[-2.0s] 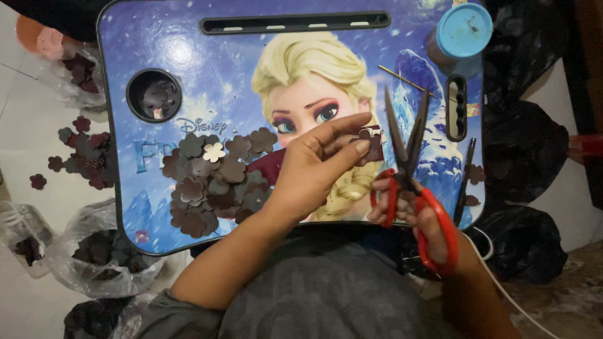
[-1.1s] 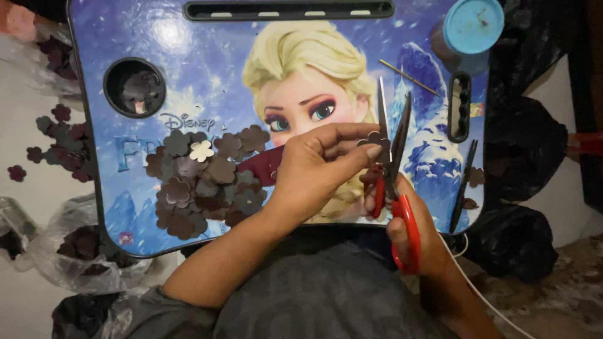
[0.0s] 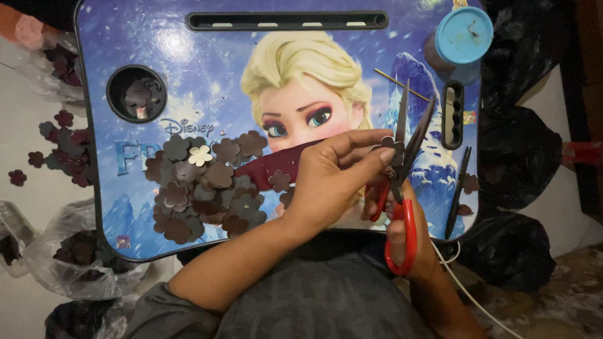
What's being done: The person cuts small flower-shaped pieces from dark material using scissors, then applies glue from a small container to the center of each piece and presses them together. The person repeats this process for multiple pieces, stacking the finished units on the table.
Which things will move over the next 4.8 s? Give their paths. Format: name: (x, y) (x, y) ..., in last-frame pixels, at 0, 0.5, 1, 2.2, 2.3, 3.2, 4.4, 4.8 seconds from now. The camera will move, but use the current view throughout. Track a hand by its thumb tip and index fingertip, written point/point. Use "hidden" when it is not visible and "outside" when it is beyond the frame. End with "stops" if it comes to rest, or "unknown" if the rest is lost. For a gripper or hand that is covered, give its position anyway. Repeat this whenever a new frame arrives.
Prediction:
red-handled scissors: (397, 183) (398, 185) (399, 186) (392, 174) (393, 180) (416, 184) (394, 183) (394, 185)
small dark flower cutout: (389, 148) (391, 152) (391, 153) (373, 143) (373, 143) (366, 133) (385, 158) (385, 159)
left hand: (382, 158)/(389, 139) (388, 160)/(393, 141) (386, 163)/(392, 139) (370, 151)/(368, 109) (370, 151)/(365, 106) (359, 140)/(347, 92) (379, 163)/(381, 144) (382, 163)/(381, 146)
right hand: (400, 227)/(378, 162) (401, 233)/(378, 164) (405, 235)/(380, 170) (396, 227)/(373, 200) (399, 224)/(378, 201) (421, 225)/(390, 190) (406, 234)/(368, 171) (401, 234)/(369, 183)

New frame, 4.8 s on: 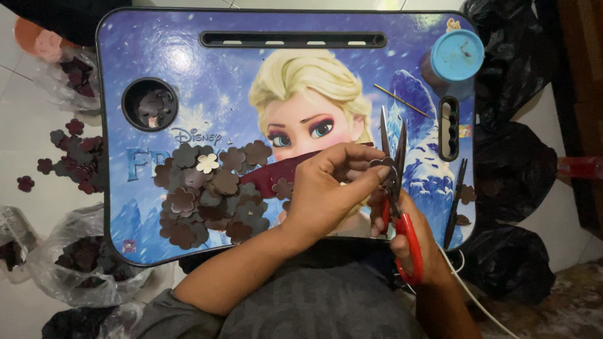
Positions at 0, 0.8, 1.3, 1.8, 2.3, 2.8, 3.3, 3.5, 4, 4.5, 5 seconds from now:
red-handled scissors: (393, 195) (395, 194) (396, 191) (397, 192) (394, 194) (417, 171) (411, 182) (373, 186) stops
small dark flower cutout: (384, 169) (386, 167) (385, 165) (377, 163) (376, 168) (338, 129) (335, 138) (341, 151) (355, 159) stops
left hand: (381, 173)/(381, 156) (385, 170)/(385, 156) (385, 169)/(384, 153) (379, 171)/(383, 150) (378, 175)/(370, 129) (335, 130)/(334, 93) (334, 146)/(315, 90) (343, 159)/(333, 105) (355, 170)/(341, 112) (354, 171)/(346, 117) (352, 169)/(344, 117)
right hand: (400, 241)/(369, 193) (399, 241)/(376, 180) (400, 238)/(377, 188) (398, 234)/(380, 208) (405, 239)/(377, 205) (401, 196)/(436, 175) (394, 215)/(398, 183) (385, 235)/(360, 194) (383, 233)/(354, 193) (383, 237)/(353, 193) (380, 233)/(353, 194)

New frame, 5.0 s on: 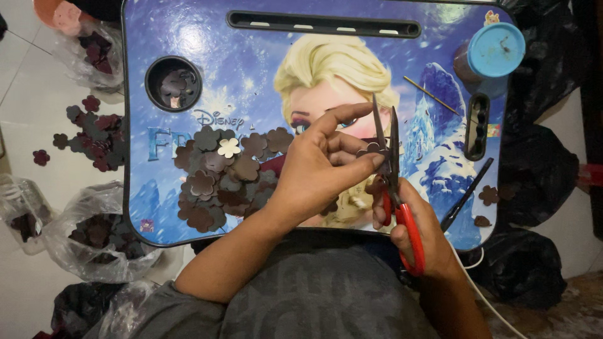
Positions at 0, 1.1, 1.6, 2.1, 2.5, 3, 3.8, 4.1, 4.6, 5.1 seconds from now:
red-handled scissors: (392, 182) (391, 180) (392, 180) (392, 182) (392, 182) (387, 181) (384, 182) (398, 181) (413, 154) (410, 169)
small dark flower cutout: (375, 152) (372, 150) (371, 149) (371, 154) (370, 153) (365, 150) (356, 148) (353, 142) (332, 109) (333, 111)
left hand: (375, 163)/(370, 109) (368, 160)/(364, 105) (367, 156)/(361, 106) (369, 163)/(366, 112) (366, 161)/(362, 110) (360, 159)/(356, 110) (353, 156)/(353, 111) (350, 146)/(346, 104) (290, 101)/(314, 80) (288, 99)/(314, 79)
right hand: (402, 230)/(371, 188) (404, 230)/(375, 199) (403, 231)/(375, 202) (405, 233)/(368, 192) (403, 231)/(374, 202) (402, 232)/(375, 207) (382, 229)/(380, 211) (408, 230)/(380, 196) (403, 178)/(443, 161) (427, 165)/(451, 155)

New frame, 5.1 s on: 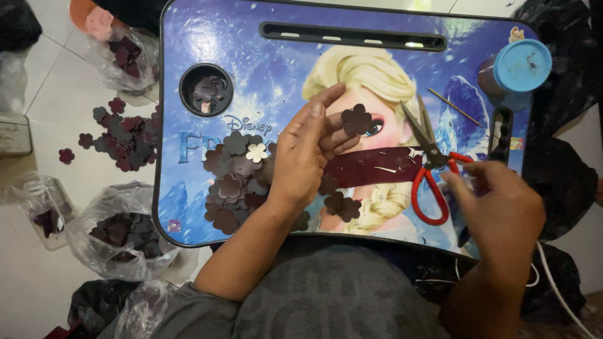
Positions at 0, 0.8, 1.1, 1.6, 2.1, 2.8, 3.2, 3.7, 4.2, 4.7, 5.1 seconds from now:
small dark flower cutout: (357, 120) (376, 176) (374, 173) (372, 168) (369, 163) hidden hidden hidden hidden (372, 178) (368, 179)
small clear glue container: (505, 76) (505, 76) (500, 70) (374, 147) (366, 119) stops
round blue lid: (523, 65) (523, 65) (515, 58) (409, 140) (472, 75) (473, 88) stops
left hand: (314, 108)/(339, 89) (373, 177)/(378, 140) (380, 184)/(383, 151) (373, 172)/(367, 100) (376, 143)/(343, 69) (362, 185)/(372, 168) (366, 184)/(370, 173) (368, 185)/(371, 168) (358, 191)/(370, 169) (360, 170)/(351, 127) (357, 174)/(345, 126)
right hand: (446, 175)/(471, 167) (479, 87)/(564, 16) (467, 80)/(537, 17) (387, 164)/(391, 105) (492, 52)/(485, 76) (354, 143)/(362, 119) (358, 144)/(374, 117) (366, 161)/(388, 136) (527, 165)/(458, 145) (396, 195)/(385, 183) (379, 194)/(370, 181)

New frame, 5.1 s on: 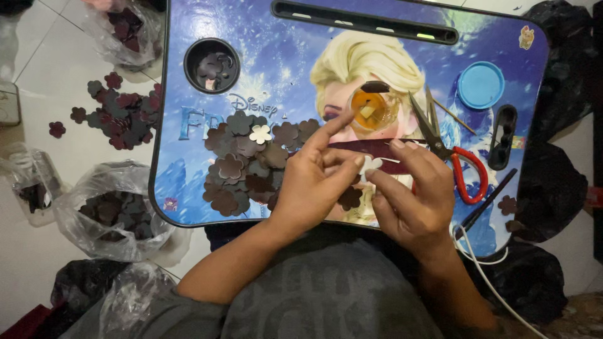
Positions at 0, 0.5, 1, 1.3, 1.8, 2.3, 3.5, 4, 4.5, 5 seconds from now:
small dark flower cutout: (371, 169) (364, 168) (370, 189) (374, 191) (423, 139) (404, 152) (388, 161) (368, 162) (359, 183) (309, 158)
larger dark flower cutout: hidden hidden hidden hidden hidden hidden hidden hidden (305, 142) (292, 131)
left hand: (360, 163)/(351, 114) (352, 162)/(338, 113) (358, 180)/(361, 145) (363, 185)/(373, 160) (259, 178)/(250, 161) (267, 162)/(268, 149) (304, 128)/(301, 116) (289, 138)/(282, 125) (295, 142)/(289, 137) (290, 141)/(284, 117)
right hand: (381, 185)/(372, 170) (413, 172)/(405, 157) (383, 186)/(420, 147) (387, 191)/(420, 147) (430, 147)/(480, 103) (413, 157)/(448, 112) (401, 166)/(432, 124) (381, 167)/(408, 120) (372, 179)/(391, 122) (317, 160)/(300, 120)

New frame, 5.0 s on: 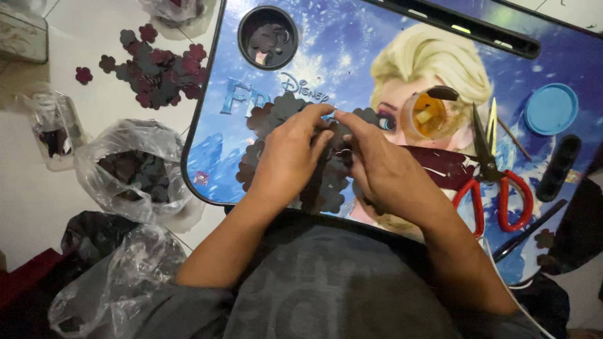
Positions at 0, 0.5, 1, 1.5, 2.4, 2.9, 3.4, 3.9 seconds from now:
small dark flower cutout: (347, 155) (352, 164) (420, 174) (410, 176) (403, 189) (425, 180) (409, 178) (420, 179)
larger dark flower cutout: (336, 123) (326, 108) (390, 165) (400, 174) (387, 188) (395, 178) (397, 160) (399, 174)
left hand: (328, 133)/(327, 107) (310, 108)/(307, 84) (377, 153)/(390, 122) (388, 166)/(395, 121) (380, 174)/(385, 121) (385, 169)/(385, 118) (382, 157)/(390, 145) (384, 169)/(398, 138)
right hand: (353, 157)/(345, 113) (365, 161)/(376, 95) (442, 175)/(477, 110) (430, 182)/(474, 118) (428, 189)/(451, 118) (448, 182)/(488, 120) (425, 186)/(463, 134) (438, 182)/(482, 134)

